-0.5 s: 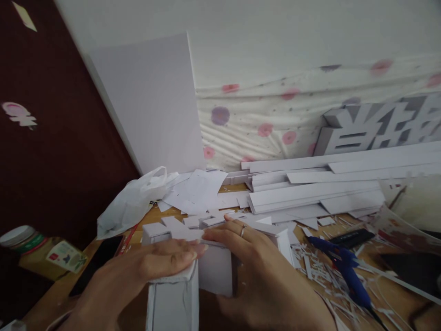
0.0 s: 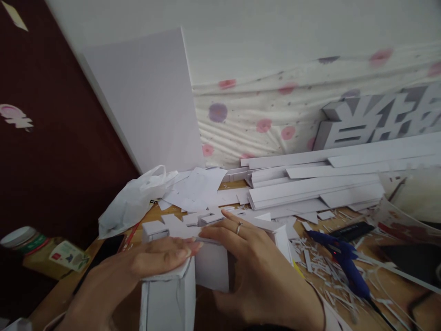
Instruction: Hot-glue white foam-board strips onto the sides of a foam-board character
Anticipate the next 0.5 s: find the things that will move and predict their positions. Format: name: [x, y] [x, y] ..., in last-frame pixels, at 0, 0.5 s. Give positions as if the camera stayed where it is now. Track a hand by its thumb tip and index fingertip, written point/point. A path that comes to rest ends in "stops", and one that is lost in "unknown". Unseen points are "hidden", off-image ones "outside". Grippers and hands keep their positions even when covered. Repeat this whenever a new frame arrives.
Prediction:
white foam-board character: [194, 262] [203, 259]

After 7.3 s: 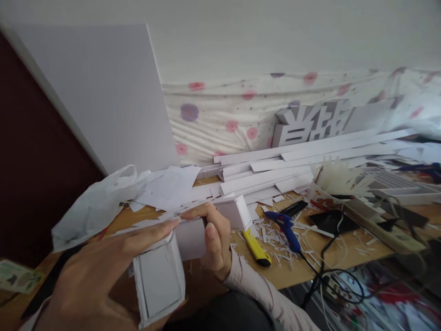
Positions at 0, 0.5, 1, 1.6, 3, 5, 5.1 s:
white foam-board character: [175, 247] [177, 245] [178, 245] [179, 248] [173, 245] [180, 231] [180, 229]
right hand: [206, 226]/[185, 219] [206, 225]/[185, 217] [207, 224]/[185, 218] [210, 229]/[186, 220] [195, 241]/[182, 217] [201, 240]/[195, 210] [202, 239]/[195, 210]

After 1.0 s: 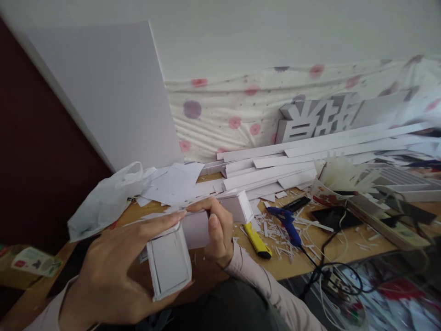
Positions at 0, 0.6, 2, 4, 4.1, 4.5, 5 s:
white foam-board character: [183, 237] [183, 239] [178, 237] [184, 225] [184, 224] [189, 231] [178, 236]
right hand: [209, 218]/[189, 213] [212, 223]/[190, 214] [198, 233]/[186, 212] [204, 234]/[198, 205] [205, 233]/[198, 206] [211, 237]/[203, 209] [203, 241]/[196, 211]

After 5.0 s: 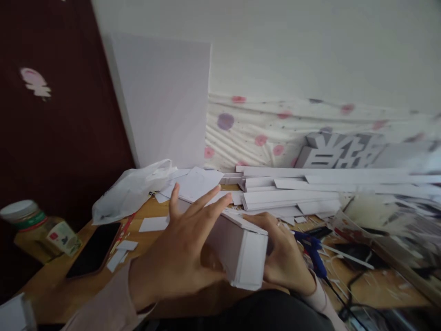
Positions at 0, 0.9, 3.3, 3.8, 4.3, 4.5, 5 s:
right hand: [245, 251]/[243, 219] [235, 261]/[238, 221] [235, 266]/[233, 220] [233, 266]/[231, 221] [236, 267]/[233, 222] stops

